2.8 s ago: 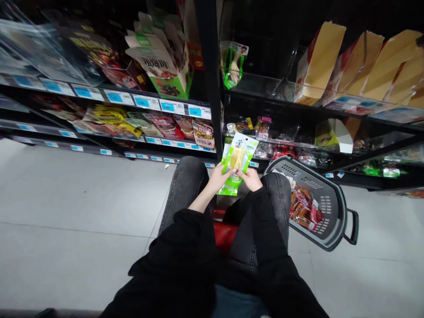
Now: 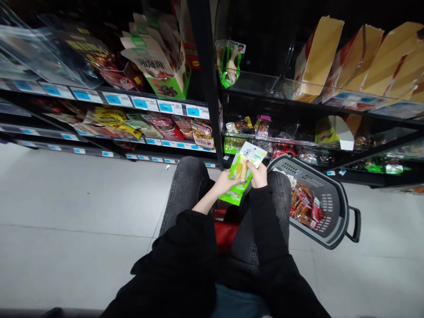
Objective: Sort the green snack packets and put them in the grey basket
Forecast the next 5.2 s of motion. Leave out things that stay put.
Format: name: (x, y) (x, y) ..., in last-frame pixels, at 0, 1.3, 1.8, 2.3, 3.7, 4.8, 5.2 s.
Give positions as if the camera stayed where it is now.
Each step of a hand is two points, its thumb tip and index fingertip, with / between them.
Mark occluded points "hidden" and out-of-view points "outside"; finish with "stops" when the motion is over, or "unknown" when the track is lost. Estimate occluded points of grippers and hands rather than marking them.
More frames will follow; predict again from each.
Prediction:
green snack packet: (246, 163) (244, 161) (310, 166) hidden hidden hidden hidden
green snack packet: (235, 185) (234, 184) (231, 170) (238, 168) (242, 164) (238, 177) (234, 176)
left hand: (245, 181)/(242, 173) (242, 175)/(241, 171) (231, 169)/(230, 159) (239, 171)/(237, 166) (239, 175)/(240, 175) (238, 173)/(236, 175) (235, 171)/(235, 169)
right hand: (248, 160)/(247, 157) (241, 166)/(242, 166) (308, 169)/(308, 166) (304, 170)/(301, 170) (244, 163)/(244, 159) (237, 169)/(239, 165) (237, 170)/(237, 166)

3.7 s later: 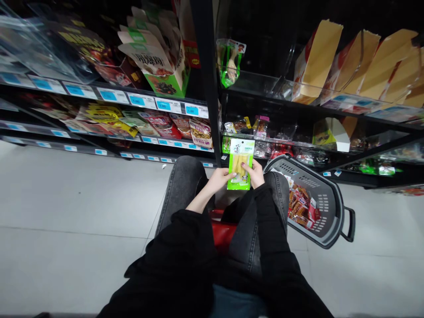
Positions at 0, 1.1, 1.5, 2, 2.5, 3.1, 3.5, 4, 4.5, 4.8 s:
green snack packet: (240, 164) (236, 177) (232, 176) (231, 176) (233, 176) (233, 174) (232, 174) (246, 164) stops
left hand: (238, 175)/(238, 175) (237, 173)/(235, 175) (233, 171)/(233, 169) (234, 171)/(233, 168) (235, 171)/(233, 169) (235, 170)/(234, 168) (233, 169)/(232, 168) (237, 173)/(235, 176) (235, 171)/(234, 176) (234, 170)/(230, 178)
right hand: (243, 163)/(243, 159) (236, 169)/(237, 165) (235, 170)/(235, 166) (234, 170)/(233, 166) (236, 169)/(235, 166) (235, 168)/(235, 166) (234, 168)/(234, 167) (249, 160)/(249, 160) (245, 162)/(246, 160) (245, 163)/(245, 160)

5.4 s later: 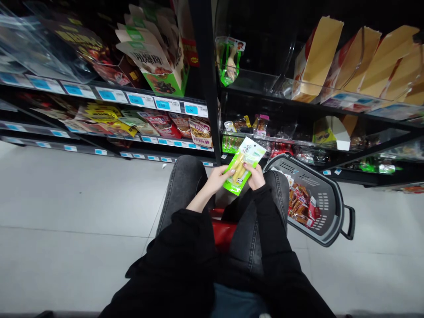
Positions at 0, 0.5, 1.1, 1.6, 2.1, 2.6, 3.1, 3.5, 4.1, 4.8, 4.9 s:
green snack packet: (243, 166) (247, 171) (246, 172) (237, 174) (237, 174) (246, 172) (242, 170) (242, 170) (240, 167) (236, 165) (236, 165)
left hand: (236, 171)/(238, 172) (239, 174)/(237, 181) (238, 174)/(237, 177) (234, 168)/(232, 169) (231, 167)/(233, 166) (238, 177)/(235, 178) (235, 175)/(233, 177) (239, 178)/(239, 179) (237, 173)/(238, 176) (234, 172)/(233, 174) (234, 171)/(233, 175)
right hand: (245, 162)/(244, 159) (250, 160)/(251, 154) (246, 160)/(249, 156) (237, 164)/(239, 160) (235, 167)/(238, 162) (246, 161)/(249, 157) (244, 163)/(244, 159) (244, 163)/(245, 159) (239, 167)/(241, 162) (233, 169)/(235, 164) (233, 169)/(234, 166)

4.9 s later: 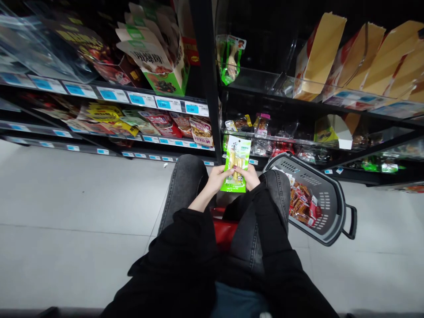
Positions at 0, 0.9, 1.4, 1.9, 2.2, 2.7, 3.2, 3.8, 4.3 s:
green snack packet: (237, 164) (238, 163) (241, 167) (242, 165) (249, 164) (248, 167) (248, 166) (244, 178) (246, 170)
left hand: (235, 170)/(234, 174) (234, 168)/(235, 172) (237, 171)/(240, 172) (239, 171)/(240, 171) (242, 176)/(240, 177) (239, 175)/(238, 177) (241, 180)/(241, 178) (241, 184)/(240, 185) (240, 174)/(235, 181)
right hand: (234, 169)/(235, 165) (234, 172)/(233, 167) (236, 173)/(235, 165) (238, 172)/(237, 165) (240, 172)/(243, 166) (238, 173)/(239, 166) (240, 172)/(241, 166) (246, 163)/(247, 157) (248, 160)/(250, 156)

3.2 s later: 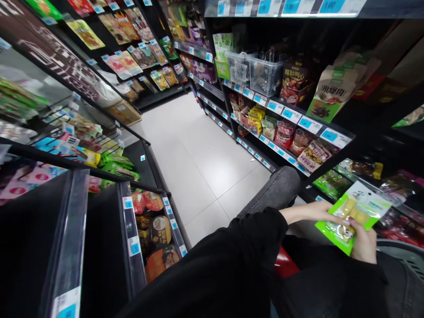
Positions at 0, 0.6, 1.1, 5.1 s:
green snack packet: (352, 216) (330, 222) (336, 216) (386, 309)
left hand: (350, 228)/(344, 224) (345, 231)/(341, 230) (344, 219)/(330, 219) unknown
right hand: (347, 217)/(350, 212) (366, 214)/(367, 208) (372, 214)/(373, 210) (386, 225)/(377, 224)

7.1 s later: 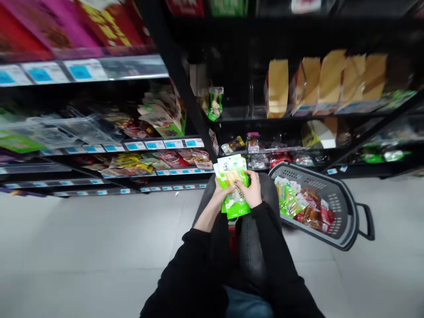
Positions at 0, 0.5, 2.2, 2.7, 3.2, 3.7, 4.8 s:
bunch of green snack packets: (233, 185) (233, 175) (222, 174) (231, 178) (234, 181) (235, 182) (217, 176)
green snack packet: hidden (244, 177) (257, 173) (248, 182) hidden hidden hidden
green snack packet: hidden hidden (219, 175) (232, 178) (236, 181) (240, 182) (257, 174)
left hand: (235, 185)/(226, 172) (232, 170)/(233, 165) (214, 174)/(220, 172) (224, 177)/(230, 173) (231, 179)/(232, 172) (233, 178)/(232, 172) (205, 172)/(218, 168)
right hand: (238, 181)/(244, 172) (248, 169)/(252, 165) (263, 171)/(266, 171) (246, 178)/(248, 178) (253, 174)/(253, 175) (245, 180)/(249, 178) (260, 172)/(260, 170)

